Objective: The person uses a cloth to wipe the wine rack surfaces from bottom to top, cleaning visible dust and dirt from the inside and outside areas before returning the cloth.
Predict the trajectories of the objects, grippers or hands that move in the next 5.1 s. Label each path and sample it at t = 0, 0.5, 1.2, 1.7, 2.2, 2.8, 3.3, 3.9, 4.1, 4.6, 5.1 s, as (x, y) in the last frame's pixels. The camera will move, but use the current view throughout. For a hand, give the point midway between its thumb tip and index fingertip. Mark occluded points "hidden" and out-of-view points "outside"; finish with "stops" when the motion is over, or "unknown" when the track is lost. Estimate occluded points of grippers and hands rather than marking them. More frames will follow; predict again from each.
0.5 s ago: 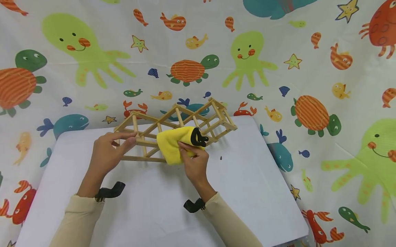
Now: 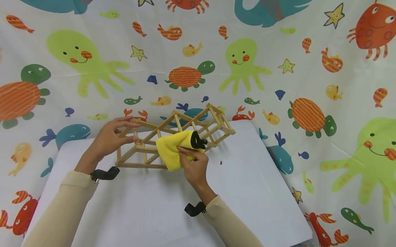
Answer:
yellow cloth with black trim: (178, 148) (161, 156) (172, 159) (154, 163) (154, 159) (137, 163) (133, 165) (128, 171) (131, 172) (130, 173) (164, 175)
right hand: (173, 153) (157, 163) (168, 161) (154, 166) (150, 163) (133, 165) (128, 169) (125, 174) (134, 172) (129, 174) (161, 173)

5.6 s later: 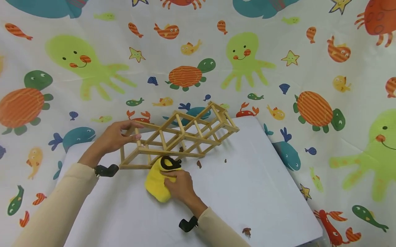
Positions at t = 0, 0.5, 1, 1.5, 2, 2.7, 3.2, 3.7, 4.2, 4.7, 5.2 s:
yellow cloth with black trim: (160, 178) (161, 178) (179, 149) (180, 154) (179, 159) (171, 159) (183, 160) (184, 157) (154, 166) (147, 173) (159, 174)
right hand: (160, 173) (159, 177) (175, 153) (177, 157) (177, 159) (168, 162) (181, 163) (182, 159) (155, 170) (145, 176) (158, 175)

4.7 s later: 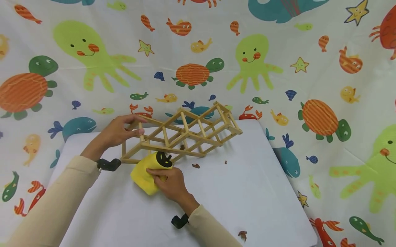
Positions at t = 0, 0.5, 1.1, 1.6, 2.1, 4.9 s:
yellow cloth with black trim: (150, 171) (161, 172) (175, 172) (176, 172) (179, 169) (216, 141)
right hand: (148, 174) (160, 173) (174, 172) (176, 171) (175, 169) (214, 142)

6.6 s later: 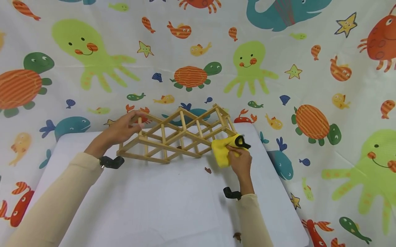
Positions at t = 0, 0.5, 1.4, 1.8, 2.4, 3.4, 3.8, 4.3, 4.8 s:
yellow cloth with black trim: (228, 149) (231, 145) (236, 137) (241, 140) (223, 151) (216, 149) (210, 153) (209, 141) (213, 147)

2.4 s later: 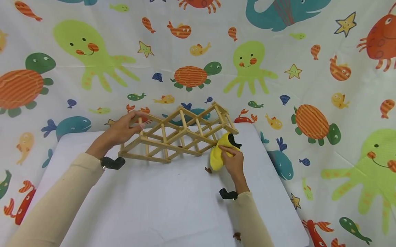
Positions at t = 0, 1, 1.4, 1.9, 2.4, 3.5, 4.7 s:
yellow cloth with black trim: (223, 150) (215, 149) (210, 152) (209, 140) (213, 146) hidden (220, 106)
wooden lattice wine rack: (179, 134) (180, 134) (179, 134) (180, 133) (180, 134) (180, 134) (170, 135)
left hand: (142, 121) (143, 121) (142, 120) (143, 120) (142, 121) (142, 121) (132, 119)
right hand: (220, 147) (213, 147) (210, 151) (206, 142) (212, 148) unknown

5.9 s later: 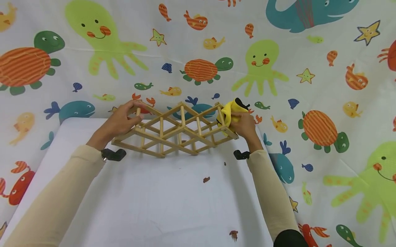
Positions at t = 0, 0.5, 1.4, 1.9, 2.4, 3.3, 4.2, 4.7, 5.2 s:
yellow cloth with black trim: (231, 112) (238, 91) (242, 93) (233, 105) (243, 105) (243, 122) (217, 104) (202, 103) (204, 115)
right hand: (225, 115) (232, 94) (233, 95) (231, 105) (237, 108) (241, 124) (215, 107) (199, 108) (205, 117)

